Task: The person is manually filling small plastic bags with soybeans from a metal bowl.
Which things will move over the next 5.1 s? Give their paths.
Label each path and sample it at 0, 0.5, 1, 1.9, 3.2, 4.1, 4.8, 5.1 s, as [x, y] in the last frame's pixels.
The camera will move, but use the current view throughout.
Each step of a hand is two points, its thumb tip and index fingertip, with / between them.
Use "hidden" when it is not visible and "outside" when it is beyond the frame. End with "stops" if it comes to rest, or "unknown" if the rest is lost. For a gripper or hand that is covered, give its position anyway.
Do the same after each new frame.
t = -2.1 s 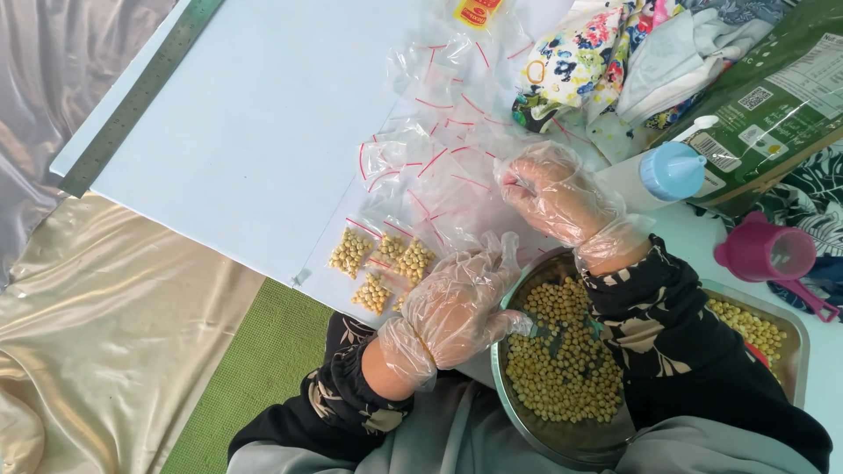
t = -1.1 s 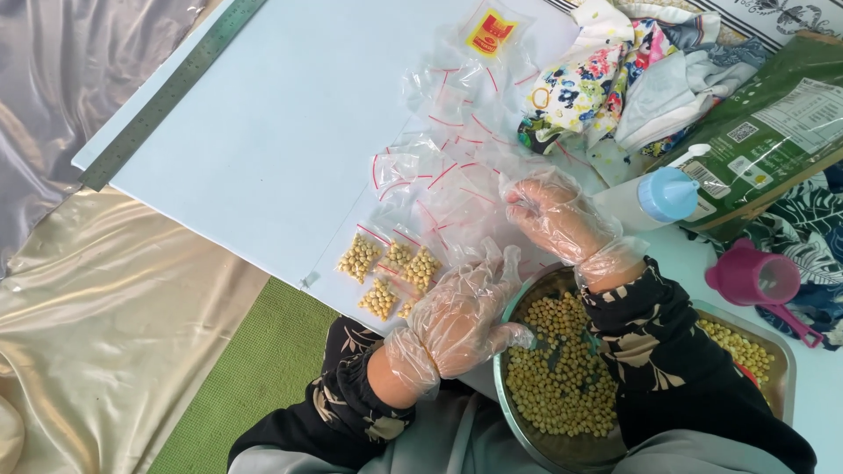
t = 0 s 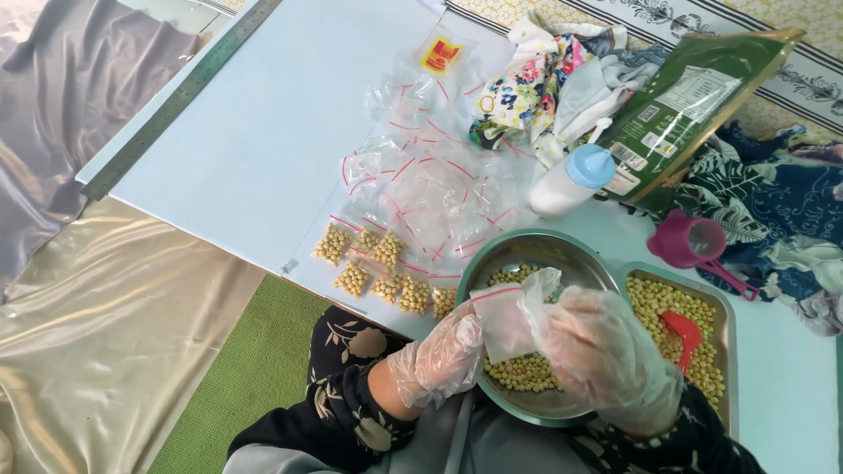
small clear zip bag with red seal: [504, 321] [553, 346] [568, 365] [564, 363] [548, 358] [514, 320] [514, 315] [521, 316]
left hand: [476, 327]/[529, 294] [552, 365]/[578, 347] [550, 370]/[561, 361] [548, 372]/[563, 354] [539, 384]/[558, 340] [515, 332]/[524, 305] [512, 311]/[525, 300] [534, 329]/[525, 303]
right hand: [547, 353]/[548, 339] [566, 403]/[574, 392] [580, 387]/[598, 361] [548, 387]/[579, 349] [545, 386]/[572, 350] [584, 373]/[580, 339] [507, 348]/[509, 323] [493, 348]/[487, 325]

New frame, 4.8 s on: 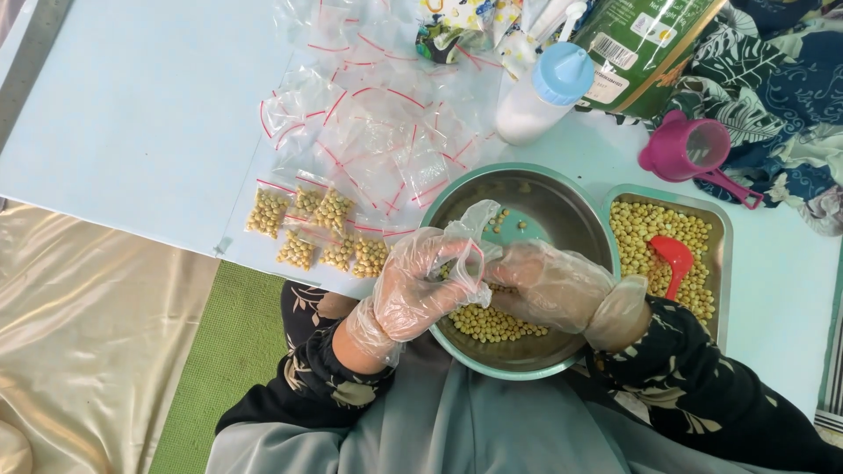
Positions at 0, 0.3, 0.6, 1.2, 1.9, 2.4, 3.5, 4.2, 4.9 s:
small clear zip bag with red seal: [469, 270] [476, 271] [477, 271] [524, 311] [530, 320] [517, 300] [515, 309] stops
left hand: [466, 266]/[482, 250] [492, 284]/[480, 255] [493, 283]/[482, 249] [516, 327]/[529, 284] [535, 332]/[545, 279] [524, 315]/[518, 269] [525, 336]/[520, 283] [523, 345]/[521, 297] [521, 347]/[519, 298]
right hand: [476, 300]/[480, 269] [456, 305]/[452, 277] [499, 331]/[499, 332] [541, 322]/[544, 310] [544, 306]/[550, 309] [549, 308]/[554, 292] [553, 326]/[549, 312] [547, 327]/[542, 306] [522, 339]/[501, 306]

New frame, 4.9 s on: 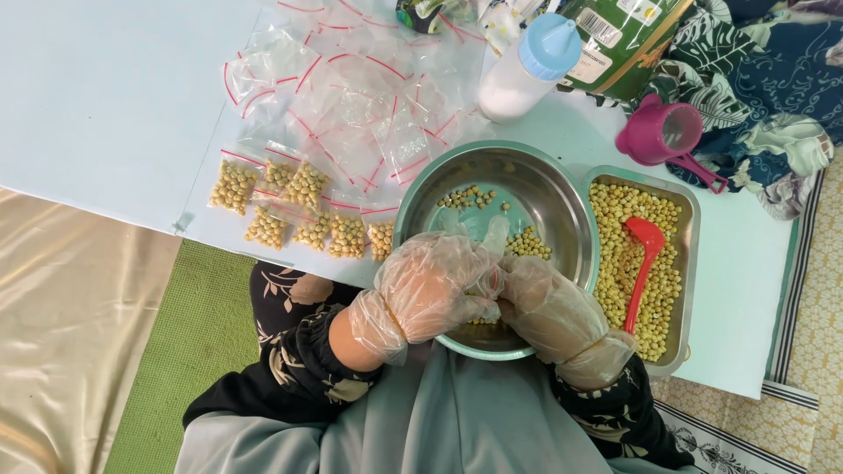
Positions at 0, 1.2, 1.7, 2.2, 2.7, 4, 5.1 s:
right hand: [492, 305]/[472, 273] [506, 290]/[500, 277] [525, 291]/[521, 271] [490, 307]/[496, 275] [512, 292]/[513, 279] [519, 287]/[509, 274] [536, 284]/[530, 291]

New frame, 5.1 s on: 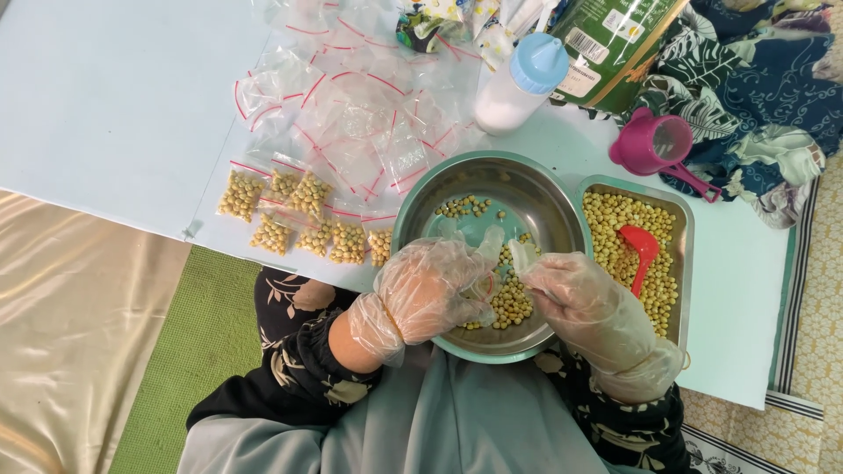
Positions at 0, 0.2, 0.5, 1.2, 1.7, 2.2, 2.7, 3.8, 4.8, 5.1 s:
left hand: [481, 313]/[489, 267] [485, 310]/[490, 263] [489, 308]/[484, 265] [488, 317]/[490, 269] [487, 316]/[491, 267] [485, 310]/[490, 268] [486, 308]/[481, 273] [483, 316]/[488, 269] [504, 311]/[490, 262] [497, 318]/[500, 276]
right hand: [531, 287]/[526, 295] [516, 297]/[511, 288] [503, 293]/[494, 283] [491, 327]/[499, 302] [460, 317]/[473, 282] [529, 295]/[539, 307] [510, 301]/[488, 285] [514, 292]/[500, 283] [515, 297]/[488, 280] [532, 299]/[509, 280]

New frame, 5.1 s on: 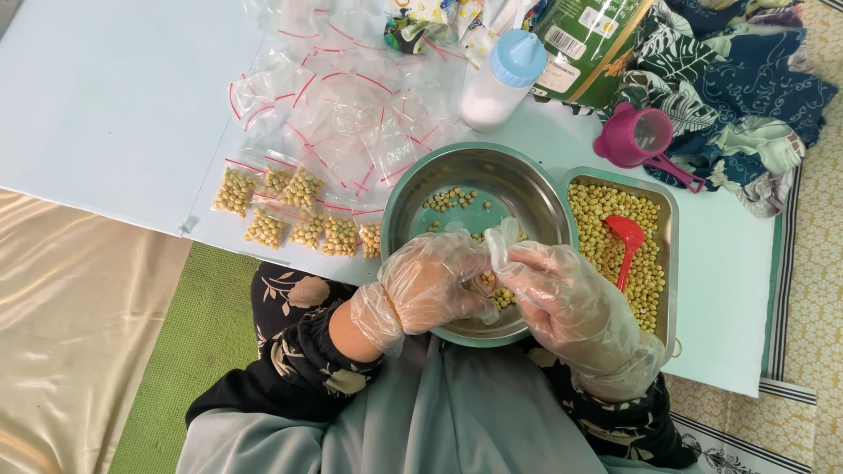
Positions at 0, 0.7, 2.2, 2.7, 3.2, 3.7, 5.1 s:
small clear zip bag with red seal: [486, 283] [496, 293] [485, 279] [469, 266] [470, 273] stops
left hand: [488, 309]/[490, 269] [479, 275]/[490, 227] [492, 284]/[489, 247] [477, 275]/[475, 237] [482, 277]/[476, 241] [482, 288]/[484, 250] [481, 284]/[479, 246]
right hand: [519, 285]/[496, 266] [503, 288]/[513, 285] [487, 280]/[494, 266] [467, 307]/[468, 279] [478, 307]/[467, 279] [513, 290]/[510, 276] [485, 294]/[462, 277]

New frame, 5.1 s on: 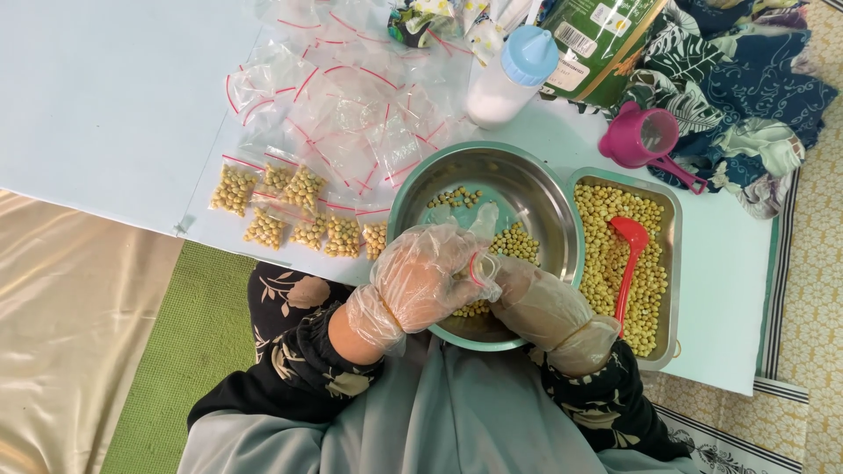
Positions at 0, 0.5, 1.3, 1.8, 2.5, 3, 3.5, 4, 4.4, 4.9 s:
small clear zip bag with red seal: [482, 271] [484, 269] [485, 264] [497, 272] [530, 292] [526, 294] [513, 300] [506, 301] [508, 303] [500, 297]
left hand: [488, 281]/[486, 243] [487, 274]/[488, 242] [485, 281]/[490, 242] [506, 300]/[507, 238] [517, 316]/[532, 245] [528, 320]/[538, 282] [517, 289]/[521, 287] [497, 290]/[505, 289] [506, 298]/[506, 297] [486, 284]/[497, 281]
right hand: [489, 291]/[466, 274] [526, 291]/[525, 275] [530, 284]/[528, 259] [521, 290]/[523, 283] [567, 293]/[567, 289] [552, 292]/[558, 284] [527, 291]/[533, 277] [525, 291]/[522, 290] [517, 289]/[522, 285] [514, 288]/[518, 287]

